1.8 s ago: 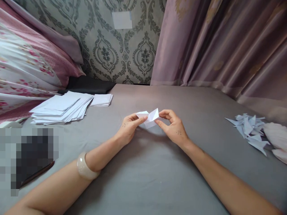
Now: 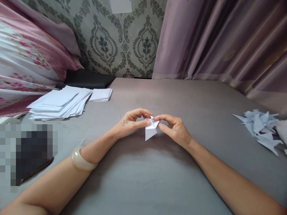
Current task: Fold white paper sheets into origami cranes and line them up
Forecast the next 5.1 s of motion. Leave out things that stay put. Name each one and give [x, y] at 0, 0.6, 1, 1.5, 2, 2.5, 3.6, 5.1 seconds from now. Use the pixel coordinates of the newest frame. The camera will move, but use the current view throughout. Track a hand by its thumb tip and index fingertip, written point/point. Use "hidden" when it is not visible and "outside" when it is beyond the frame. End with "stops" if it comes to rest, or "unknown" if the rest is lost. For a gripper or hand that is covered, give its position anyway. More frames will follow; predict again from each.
partly folded white origami paper: [151, 128] [152, 132] [151, 120] [153, 123] [153, 122] [153, 120] stops
right hand: [159, 125]/[154, 121] [158, 124]/[157, 123] [157, 119]/[158, 118] [157, 119]/[156, 124] [154, 121]/[156, 122] [153, 123]/[157, 113] [159, 120]/[156, 122] [154, 120]/[154, 120]

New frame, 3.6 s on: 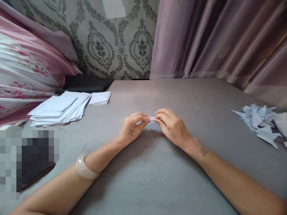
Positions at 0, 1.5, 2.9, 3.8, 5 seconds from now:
partly folded white origami paper: [152, 119] [150, 120] [148, 126] [150, 125] [148, 123]
left hand: [150, 122]/[151, 122] [152, 119]/[150, 120] [151, 119]/[149, 117] [153, 123]/[149, 126] [145, 126]/[147, 124]
right hand: [157, 120]/[155, 122] [152, 120]/[152, 120] [148, 125]/[149, 127] [150, 125]/[153, 128] [154, 126]/[152, 123]

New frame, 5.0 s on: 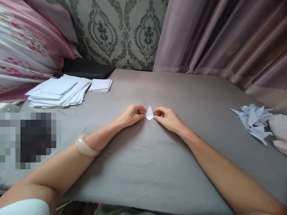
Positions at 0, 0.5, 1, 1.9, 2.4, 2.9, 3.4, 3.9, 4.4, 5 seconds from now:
left hand: [146, 116]/[148, 115] [146, 116]/[147, 117] [146, 116]/[145, 118] [139, 119]/[146, 120] [147, 116]/[143, 119] [148, 116]/[145, 114] [152, 113]/[148, 113] [147, 101]/[151, 109] [152, 111]/[149, 115] [153, 112]/[150, 114]
right hand: [154, 117]/[152, 114] [155, 117]/[153, 117] [154, 116]/[153, 117] [159, 120]/[152, 120] [150, 115]/[155, 119] [154, 116]/[156, 116] [154, 113]/[153, 114] stops

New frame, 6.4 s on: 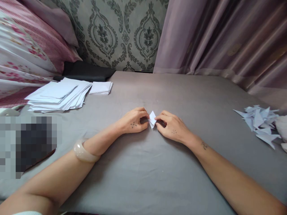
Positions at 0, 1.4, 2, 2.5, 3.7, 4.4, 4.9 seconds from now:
left hand: [146, 122]/[150, 121] [150, 116]/[147, 119] [150, 116]/[148, 119] [150, 117]/[148, 118] [144, 121]/[150, 123] stops
right hand: [160, 123]/[155, 121] [157, 116]/[159, 120] [156, 118]/[157, 120] [156, 118]/[157, 121] [162, 122]/[154, 122] [164, 122]/[154, 120] [164, 120]/[157, 119]

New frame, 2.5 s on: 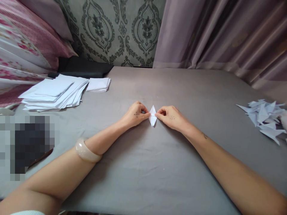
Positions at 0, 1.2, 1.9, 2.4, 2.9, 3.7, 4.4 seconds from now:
partly folded white origami paper: [153, 116] [153, 117] [153, 116] [154, 116] [154, 116] [154, 117] [163, 100]
left hand: [150, 114]/[148, 116] [144, 118]/[150, 120] [145, 118]/[156, 116] [145, 120]/[153, 117] [146, 119]/[154, 117] [149, 115]/[150, 115] [155, 107]/[159, 107]
right hand: [156, 115]/[158, 118] [163, 119]/[154, 119] [165, 119]/[154, 117] [165, 117]/[157, 116] [165, 118]/[157, 115] [159, 116]/[157, 117] [166, 106]/[165, 105]

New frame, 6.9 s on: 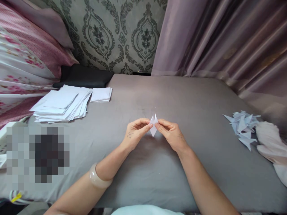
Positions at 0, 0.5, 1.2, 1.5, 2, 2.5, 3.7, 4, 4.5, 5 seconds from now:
left hand: [153, 126]/[151, 124] [153, 125]/[151, 124] [154, 127]/[153, 128] [155, 128]/[154, 129] [154, 129]/[153, 130] [155, 128]/[155, 129] [150, 122]/[151, 124] [151, 123]/[151, 126] [152, 122]/[149, 128] [152, 124]/[148, 129]
right hand: [156, 125]/[150, 121] [154, 125]/[154, 123] [156, 124]/[154, 124] [155, 126]/[154, 123] [154, 126]/[154, 127] [156, 124]/[155, 124] [154, 123]/[153, 125] [156, 123]/[156, 125] [154, 122]/[154, 126] [153, 124]/[152, 128]

